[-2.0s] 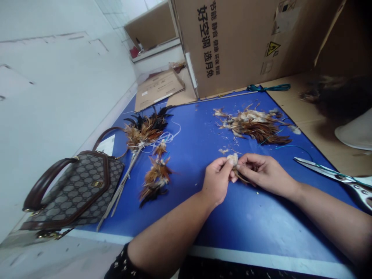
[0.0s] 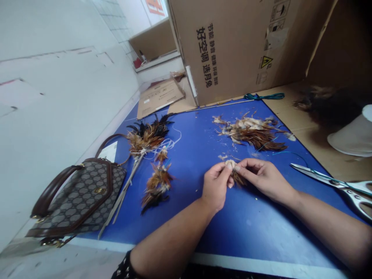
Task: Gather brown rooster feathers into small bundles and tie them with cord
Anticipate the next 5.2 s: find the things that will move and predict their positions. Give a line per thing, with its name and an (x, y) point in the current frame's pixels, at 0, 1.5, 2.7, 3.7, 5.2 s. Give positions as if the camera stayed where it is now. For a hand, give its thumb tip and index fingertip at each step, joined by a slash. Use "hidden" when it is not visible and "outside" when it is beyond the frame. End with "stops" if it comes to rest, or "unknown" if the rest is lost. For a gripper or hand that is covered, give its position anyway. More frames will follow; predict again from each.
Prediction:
small brown feather bundle: (234, 171) (235, 179) (226, 170) (236, 179) (241, 188)
left hand: (231, 164)/(234, 167) (237, 168)/(238, 178) (228, 160)/(229, 163) (240, 169)/(241, 179) (248, 181)/(251, 190)
right hand: (236, 168)/(236, 175) (240, 171)/(229, 166) (238, 179)/(236, 182) (245, 171)/(240, 170) (248, 175)/(248, 182)

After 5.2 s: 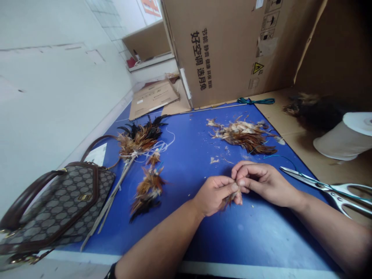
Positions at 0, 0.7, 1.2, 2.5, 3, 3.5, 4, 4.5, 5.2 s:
small brown feather bundle: (232, 192) (227, 184) (227, 177) (225, 176) (230, 180) (224, 177) (230, 179) (212, 166) (227, 184)
left hand: (240, 185)/(243, 194) (232, 175)/(234, 184) (225, 170)/(231, 174) (224, 169)/(230, 171) (232, 174)/(237, 178) (225, 170)/(229, 173) (231, 176)/(237, 177) (208, 158)/(211, 159) (231, 175)/(234, 182)
right hand: (239, 180)/(240, 187) (236, 179)/(224, 174) (234, 174)/(229, 165) (233, 174)/(238, 184) (233, 180)/(237, 189) (235, 177)/(238, 185) (232, 182)/(229, 184) (241, 162)/(242, 169) (234, 179)/(222, 169)

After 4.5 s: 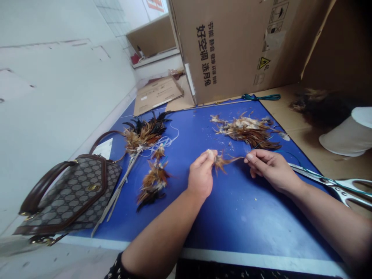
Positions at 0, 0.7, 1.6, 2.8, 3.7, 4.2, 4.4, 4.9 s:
small brown feather bundle: (216, 160) (231, 176) (234, 176) (234, 176) (228, 173) (226, 172) stops
left hand: (213, 152)/(215, 153) (235, 168)/(238, 176) (239, 170)/(239, 179) (238, 170)/(238, 181) (232, 165)/(234, 171) (231, 164)/(233, 169) stops
right hand: (246, 156)/(246, 163) (238, 172)/(227, 162) (241, 167)/(235, 166) (241, 169)/(233, 163) (271, 145)/(261, 137) (312, 122)/(320, 107) (295, 140)/(292, 139) (248, 141)/(244, 143)

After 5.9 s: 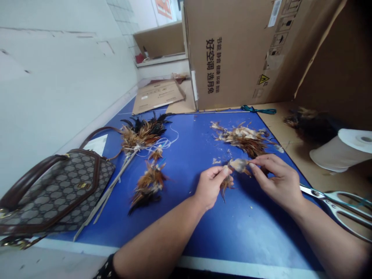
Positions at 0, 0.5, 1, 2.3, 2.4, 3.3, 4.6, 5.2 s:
small brown feather bundle: (227, 177) (225, 175) (234, 177) (236, 176) (237, 176) (239, 181) (233, 181) (233, 182)
tuft of brown and cream feathers: (239, 166) (232, 172) hidden hidden hidden hidden hidden hidden
left hand: (230, 169)/(231, 172) (227, 168)/(229, 169) (234, 176)/(240, 179) (235, 177)/(240, 182) (236, 178)/(240, 183) (240, 182)/(241, 191) (235, 175)/(239, 177) (236, 175)/(239, 179)
right hand: (252, 166)/(250, 164) (240, 180)/(236, 181) (243, 174)/(239, 172) (243, 172)/(241, 171) (243, 172)/(241, 170) (241, 178)/(238, 181) (235, 180)/(236, 176) (241, 175)/(236, 173)

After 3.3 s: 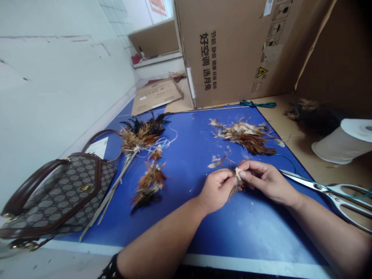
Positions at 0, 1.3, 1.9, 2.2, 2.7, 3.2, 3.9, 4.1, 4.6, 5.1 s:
small brown feather bundle: (238, 177) (232, 177) (233, 178) (233, 178) (225, 170) (211, 163) (224, 170) (228, 173) (200, 160) (207, 163)
single brown feather: (218, 160) (218, 160) (218, 160) (218, 160) (218, 160) (218, 160) (218, 160) (218, 160) (218, 160) (227, 169)
left hand: (239, 178)/(241, 187) (234, 171)/(239, 174) (235, 172)/(238, 176) (236, 173)/(238, 177) (226, 165)/(229, 170) (210, 157)/(214, 160) (223, 165)/(225, 164) (229, 167)/(232, 168) (197, 153)/(203, 156) (204, 154)/(208, 160)
right hand: (240, 174)/(238, 177) (234, 176)/(235, 172) (240, 172)/(235, 169) (240, 173)/(233, 170) (244, 170)/(235, 159) (230, 175)/(222, 167) (231, 169)/(231, 173) (230, 171)/(230, 175) (226, 180)/(220, 171) (238, 168)/(245, 177)

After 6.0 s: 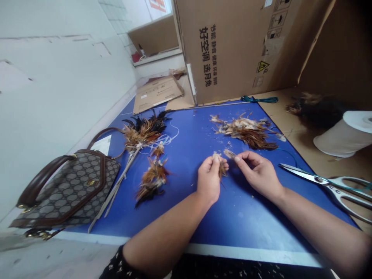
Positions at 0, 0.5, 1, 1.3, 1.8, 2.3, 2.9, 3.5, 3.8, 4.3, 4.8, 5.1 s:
small brown feather bundle: (219, 164) (224, 167) (229, 167) (230, 168) (230, 169) (231, 170) (232, 173) (233, 179) (234, 180) (232, 171) (221, 163) (222, 163)
single brown feather: (230, 155) (227, 165) hidden hidden hidden hidden hidden hidden hidden hidden hidden hidden
thin green cord: (288, 153) (288, 153) (288, 153) (288, 153) (288, 153) (288, 153) (288, 153) (288, 153) (288, 153) (288, 153) (279, 149) (247, 160)
left hand: (219, 155)/(223, 161) (225, 157)/(227, 162) (229, 163)/(232, 170) (230, 163)/(233, 172) (231, 163)/(233, 170) (235, 166)/(234, 174) (234, 165)/(235, 173) (239, 170)/(239, 180) (241, 172)/(238, 182) (234, 168)/(236, 176) (224, 158)/(228, 165) (224, 160)/(231, 164)
right hand: (236, 158)/(236, 162) (228, 168)/(229, 174) (237, 166)/(235, 169) (235, 168)/(235, 169) (238, 170)/(236, 172) (238, 169)/(236, 170) (239, 168)/(231, 161) (241, 171)/(231, 165) (240, 167)/(240, 174) (248, 157)/(246, 159) (282, 150)/(285, 154) (253, 158)/(253, 161)

